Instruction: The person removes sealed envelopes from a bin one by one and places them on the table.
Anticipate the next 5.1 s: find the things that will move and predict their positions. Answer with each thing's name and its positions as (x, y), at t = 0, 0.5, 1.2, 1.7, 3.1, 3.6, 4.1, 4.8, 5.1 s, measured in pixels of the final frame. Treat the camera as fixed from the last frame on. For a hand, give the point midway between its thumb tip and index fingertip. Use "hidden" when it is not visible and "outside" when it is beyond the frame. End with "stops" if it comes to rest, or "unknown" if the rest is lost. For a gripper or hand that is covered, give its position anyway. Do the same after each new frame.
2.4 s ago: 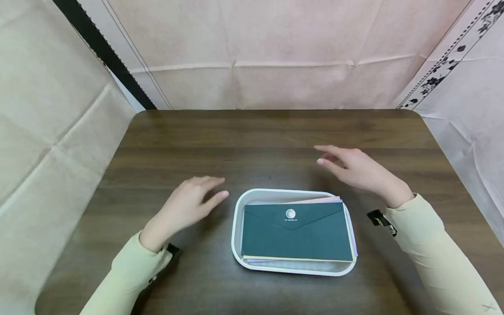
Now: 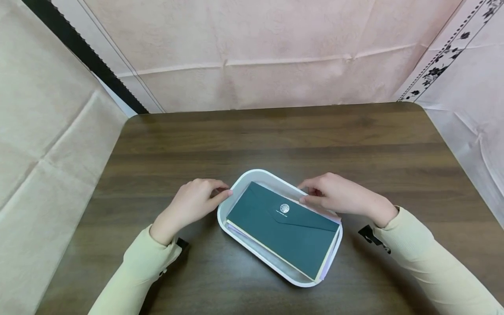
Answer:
white plastic bin: (280, 227) (271, 222) (240, 210) stops
dark green envelope: (282, 228) (282, 228) (282, 228) (282, 228) (282, 228) (282, 228) (235, 211) stops
left hand: (229, 193) (235, 176) (242, 160) (242, 159) (209, 200) (206, 204) stops
right hand: (298, 199) (292, 196) (262, 209) (262, 207) (264, 202) (263, 204) (255, 225) (248, 232) (244, 231)

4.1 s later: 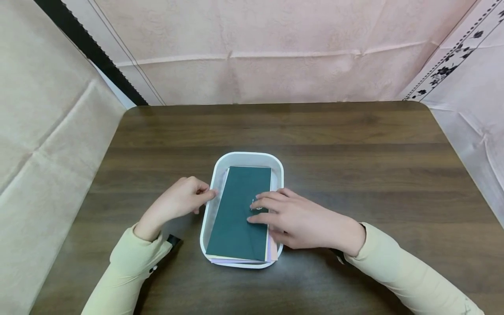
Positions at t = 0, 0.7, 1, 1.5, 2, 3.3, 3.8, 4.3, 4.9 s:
dark green envelope: (242, 213) (239, 213) (238, 213) (238, 213) (238, 213) (241, 219) (243, 219) (247, 218) (261, 206)
right hand: (258, 225) (251, 232) (248, 231) (247, 231) (248, 232) (246, 232) (245, 231) (252, 227) (268, 214)

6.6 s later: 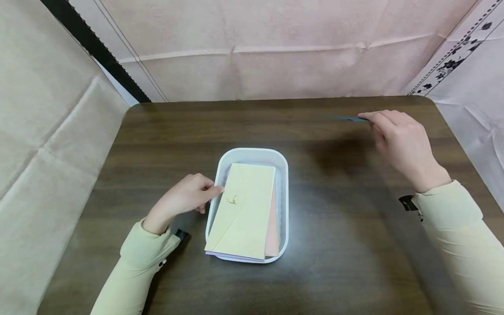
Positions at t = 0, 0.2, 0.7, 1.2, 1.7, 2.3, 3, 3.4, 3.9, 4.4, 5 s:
dark green envelope: (368, 119) (374, 117) (379, 105) (367, 105) (361, 114) (357, 114) (355, 118) stops
right hand: (366, 118) (372, 114) (376, 105) (362, 107) (350, 114) (346, 124) (343, 129) (342, 130) (343, 131) (340, 126) (313, 132)

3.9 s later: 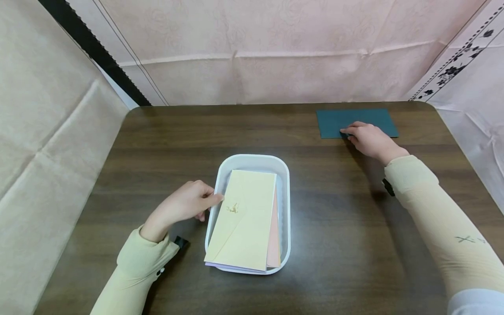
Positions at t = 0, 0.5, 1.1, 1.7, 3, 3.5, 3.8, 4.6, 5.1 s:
right hand: (345, 135) (342, 131) (315, 137) (279, 157) (261, 208) (258, 214) (253, 225) (254, 229) (255, 230)

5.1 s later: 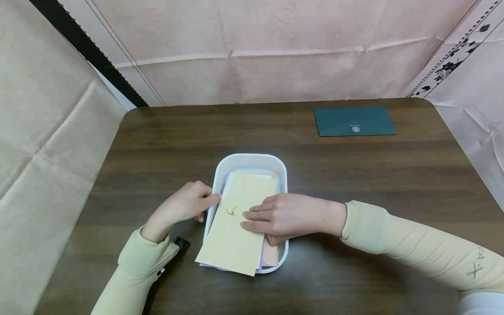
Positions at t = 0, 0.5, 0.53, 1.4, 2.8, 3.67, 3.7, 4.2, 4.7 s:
pale yellow envelope: (240, 222) (241, 222) (241, 222) (242, 237) (238, 253) (249, 233) (249, 231) (264, 204) (287, 178)
white envelope: hidden hidden hidden (240, 226) (238, 239) (243, 220) stops
right hand: (252, 229) (254, 229) (254, 229) (255, 247) (251, 265) (255, 251) (255, 249) (268, 219) (288, 193)

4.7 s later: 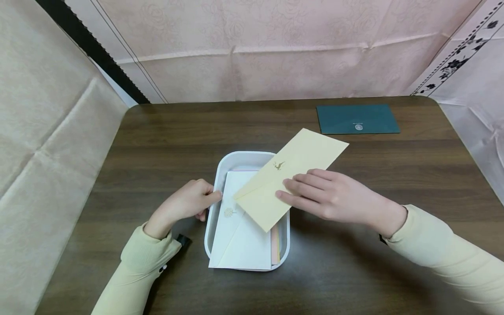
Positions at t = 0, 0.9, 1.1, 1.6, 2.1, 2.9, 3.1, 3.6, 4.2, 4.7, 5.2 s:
pale yellow envelope: (289, 176) (342, 152) (354, 152) (378, 152) (382, 152) (377, 156) (375, 157) (372, 160) stops
right hand: (289, 191) (335, 166) (345, 165) (364, 163) (368, 161) (361, 166) (360, 168) (360, 175) stops

